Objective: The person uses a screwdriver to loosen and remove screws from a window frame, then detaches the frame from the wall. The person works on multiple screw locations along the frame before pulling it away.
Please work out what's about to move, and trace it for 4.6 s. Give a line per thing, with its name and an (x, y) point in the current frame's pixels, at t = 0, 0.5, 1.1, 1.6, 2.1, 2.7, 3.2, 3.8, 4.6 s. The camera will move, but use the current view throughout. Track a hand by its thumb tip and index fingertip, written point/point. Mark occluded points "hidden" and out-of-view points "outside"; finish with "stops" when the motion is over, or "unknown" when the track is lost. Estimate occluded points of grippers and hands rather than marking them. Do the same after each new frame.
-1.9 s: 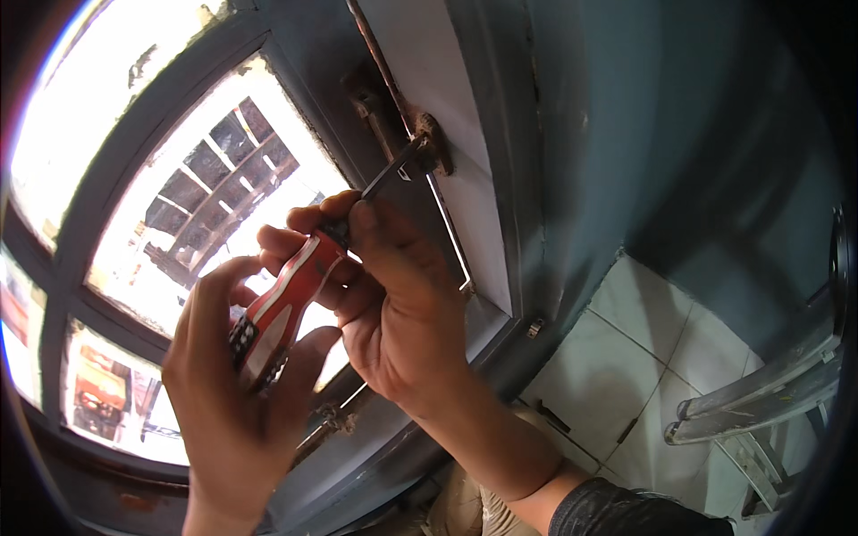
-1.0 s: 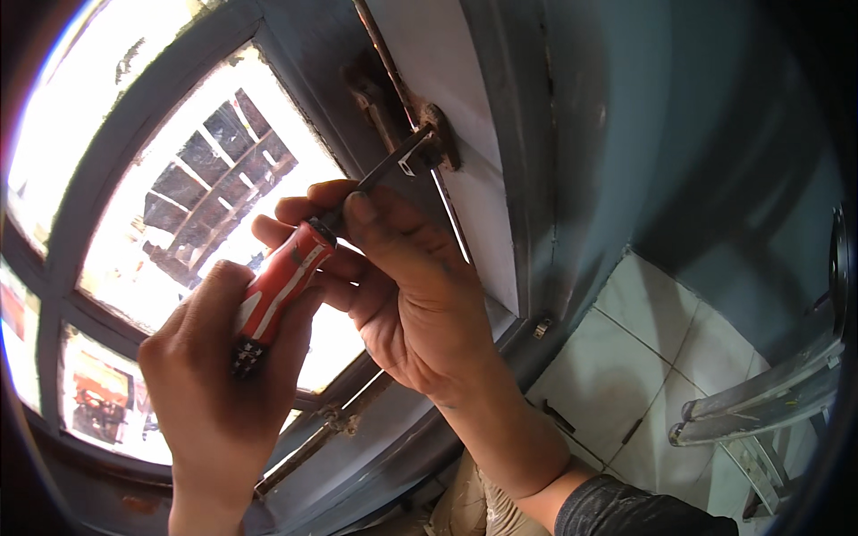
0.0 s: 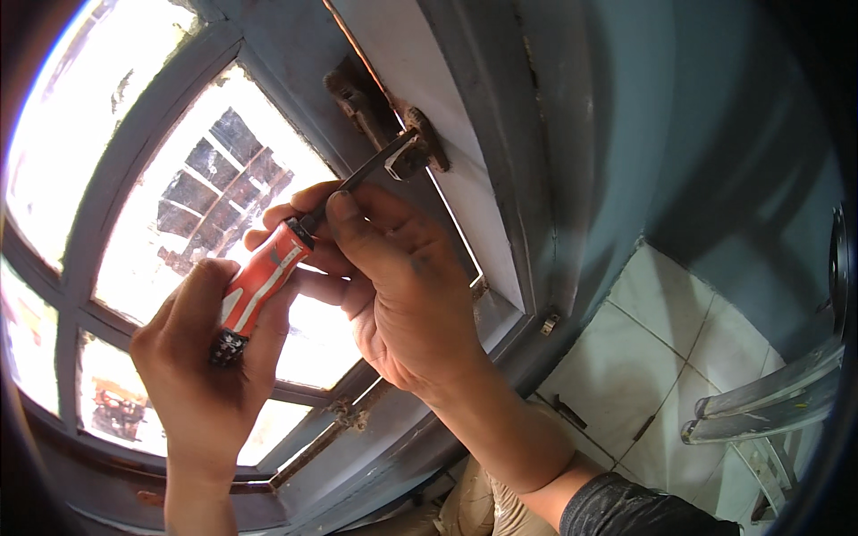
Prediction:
red and white screwdriver handle: (261, 284) (242, 273) (264, 278) (313, 373) (380, 392) (405, 361) (573, 266) (502, 188) (466, 182)
metal screwdriver shaft: (370, 166) (367, 161) (377, 164) (298, 258) (353, 250) (345, 275) (407, 106) (387, 111) (380, 108)
left hand: (266, 288)/(241, 291) (256, 271)/(224, 278) (276, 264)/(266, 294) (325, 385)/(340, 355) (314, 411)/(277, 392) (350, 340)/(368, 306) (438, 187)/(479, 193) (413, 148)/(442, 166) (338, 273)/(338, 279)
right hand: (335, 195)/(298, 203) (337, 185)/(288, 185) (356, 196)/(315, 201) (298, 325)/(282, 325) (344, 330)/(324, 300) (396, 376)/(388, 296) (550, 298)/(549, 186) (482, 188)/(488, 184) (462, 173)/(477, 194)

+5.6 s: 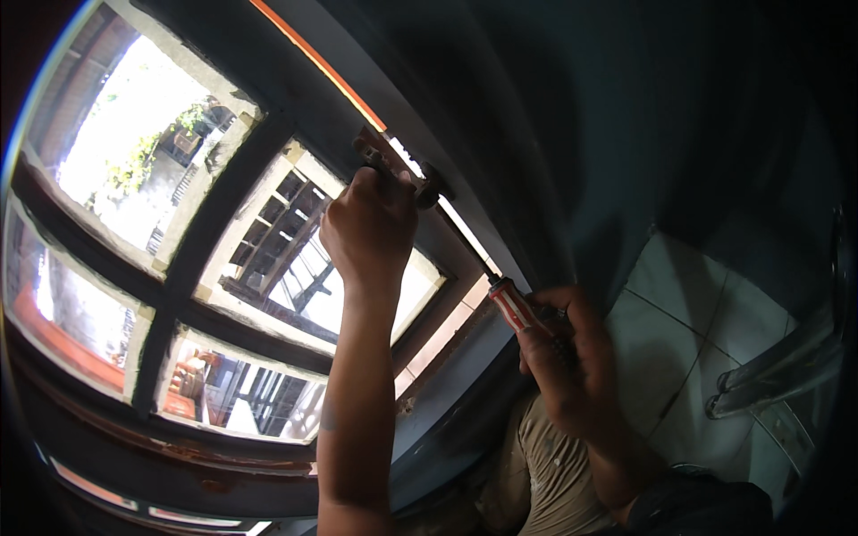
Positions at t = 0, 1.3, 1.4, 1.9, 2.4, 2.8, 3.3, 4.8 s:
red and white screwdriver handle: (526, 319) (536, 345) (526, 328) (501, 221) (487, 216) (492, 214) (492, 212) (561, 231)
metal screwdriver shaft: (465, 241) (464, 276) (444, 271) (410, 185) (398, 187) (401, 184) (408, 182) (432, 126)
gray window sash with glass panes: (192, 261) (192, 252) (191, 261) (191, 266) (193, 269) (193, 269) (193, 269) (172, 278)
left hand: (406, 176)/(383, 191) (359, 191)/(356, 130) (349, 193)/(346, 127) (350, 199)/(336, 133) (414, 220)/(408, 207) (440, 209)/(445, 209) (427, 198)/(452, 191) (390, 178)/(303, 135)
right hand: (525, 336)/(530, 308) (534, 360)/(536, 327) (526, 346)/(527, 307) (489, 227)/(481, 194) (472, 219)/(464, 186) (477, 222)/(468, 188) (477, 224)/(465, 185) (552, 247)/(564, 215)

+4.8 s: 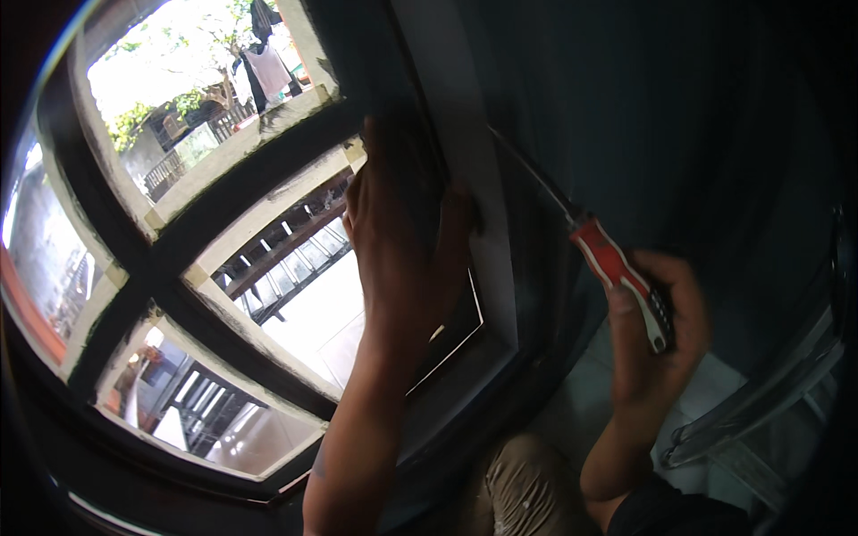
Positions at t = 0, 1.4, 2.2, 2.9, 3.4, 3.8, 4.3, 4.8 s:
red and white screwdriver handle: (622, 279) (510, 365) (457, 427) (411, 399) (422, 424) (431, 423) (440, 420) (412, 381)
metal screwdriver shaft: (530, 167) (440, 294) (419, 411) (404, 395) (408, 399) (407, 401) (393, 403) (388, 406)
gray window sash with glass panes: (181, 234) (218, 308) (249, 332) (267, 348) stops
left hand: (452, 206)/(380, 134) (368, 423)/(366, 438) stops
right hand: (615, 290)/(623, 266) (512, 372)/(507, 353) (448, 430)/(456, 421) (398, 401)/(422, 396) (418, 429)/(419, 411) (423, 425)/(425, 412) (448, 427)/(436, 408) (400, 394)/(409, 378)

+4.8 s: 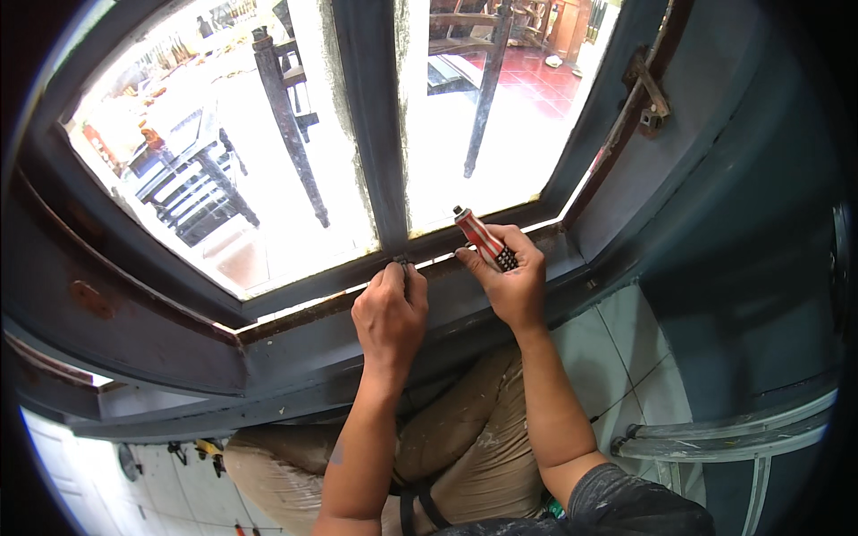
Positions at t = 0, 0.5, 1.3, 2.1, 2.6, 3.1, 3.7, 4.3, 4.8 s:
red and white screwdriver handle: (485, 240) (470, 237) (525, 279) (584, 273) (564, 307) (453, 366) (429, 404) (483, 441) (639, 416)
metal screwdriver shaft: (442, 257) hidden hidden (516, 287) (468, 335) (373, 380) (360, 416) (435, 441) (613, 376)
gray window sash with glass panes: (373, 114) (336, 0) outside (381, 114) (393, 131) stops
left hand: (413, 268)/(403, 288) (408, 269)/(399, 288) (396, 270)/(388, 292) (418, 270)/(407, 290) (447, 345)/(426, 323) (353, 403)/(355, 387) (346, 430)/(343, 414) (414, 451)/(417, 443) (409, 339)/(394, 303)
right hand: (466, 249)/(481, 235) (462, 241)/(473, 232) (507, 282)/(525, 274) (559, 273)/(567, 261) (524, 310)/(537, 291) (437, 401)/(441, 338) (440, 416)/(395, 384) (476, 459)/(471, 429) (625, 430)/(624, 406)

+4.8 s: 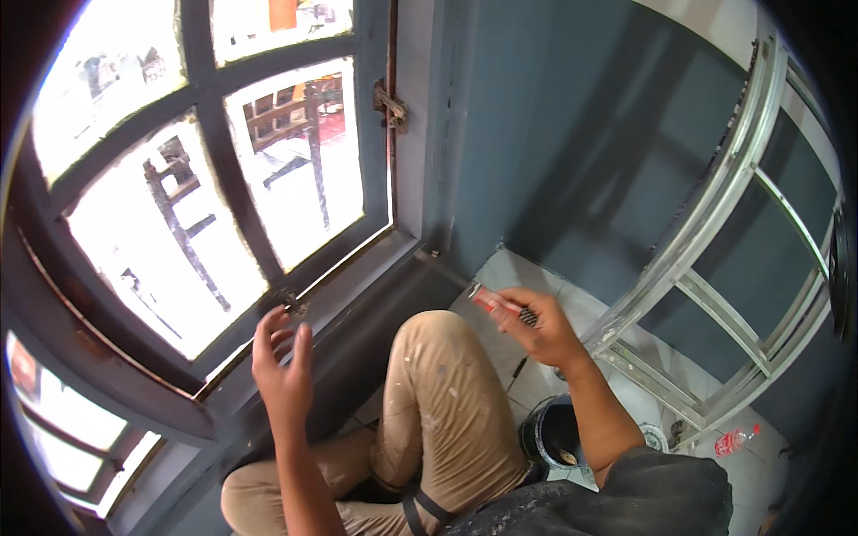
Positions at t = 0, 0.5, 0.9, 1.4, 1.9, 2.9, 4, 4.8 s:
red and white screwdriver handle: (503, 306) (571, 286) (605, 371) (545, 397) (582, 399) (646, 347) (447, 121) (437, 118)
metal screwdriver shaft: (457, 288) (512, 236) (590, 355) (530, 387) (568, 384) (653, 281) (418, 94) (412, 94)
gray window sash with glass panes: (212, 114) (229, 154) (221, 215) (223, 214) (228, 218) (210, 109) (174, 115) (169, 115)
left hand: (307, 328)/(291, 313) (314, 289)/(288, 297) (300, 279)/(268, 293) (299, 285)/(274, 293) (293, 286)/(280, 293) (323, 287)/(286, 305) (287, 300)/(281, 322) (287, 304)/(283, 324)
right hand: (495, 318)/(489, 307) (562, 289)/(560, 274) (590, 377)/(600, 371) (546, 414)/(553, 406) (588, 409)/(587, 409) (641, 338)/(640, 331) (446, 126)/(454, 126) (433, 129)/(442, 127)

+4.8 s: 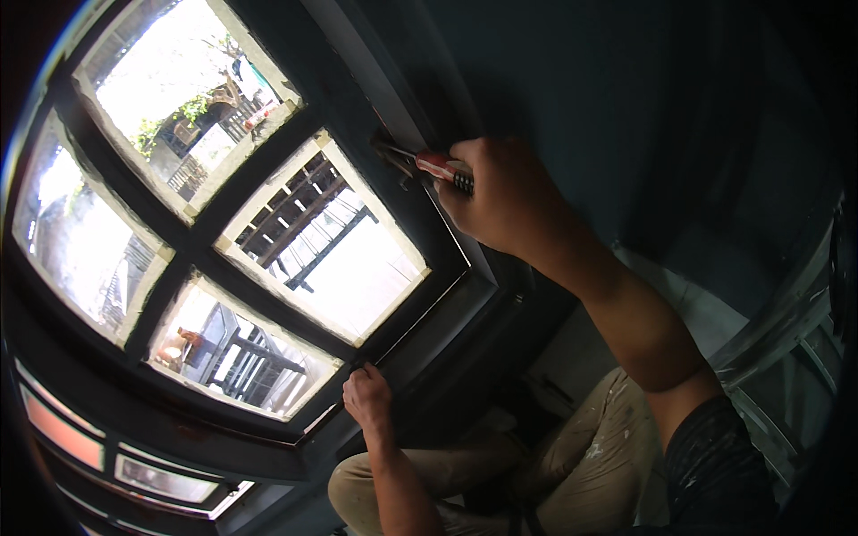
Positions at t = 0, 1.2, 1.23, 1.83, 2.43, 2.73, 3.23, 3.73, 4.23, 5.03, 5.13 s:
red and white screwdriver handle: (444, 169) (433, 161) (437, 160) (446, 176) (423, 162) (425, 164) (407, 157) (418, 154) (426, 162) (439, 148) (433, 160)
right hand: (442, 187)/(456, 176) (432, 165)/(454, 183) (432, 165)/(456, 176) (435, 156)/(435, 182) (420, 155)/(433, 183) (418, 155)/(429, 180) (411, 168)/(431, 169) (433, 157)/(447, 150) (423, 167)/(455, 177) (432, 151)/(456, 165) (429, 155)/(458, 180)

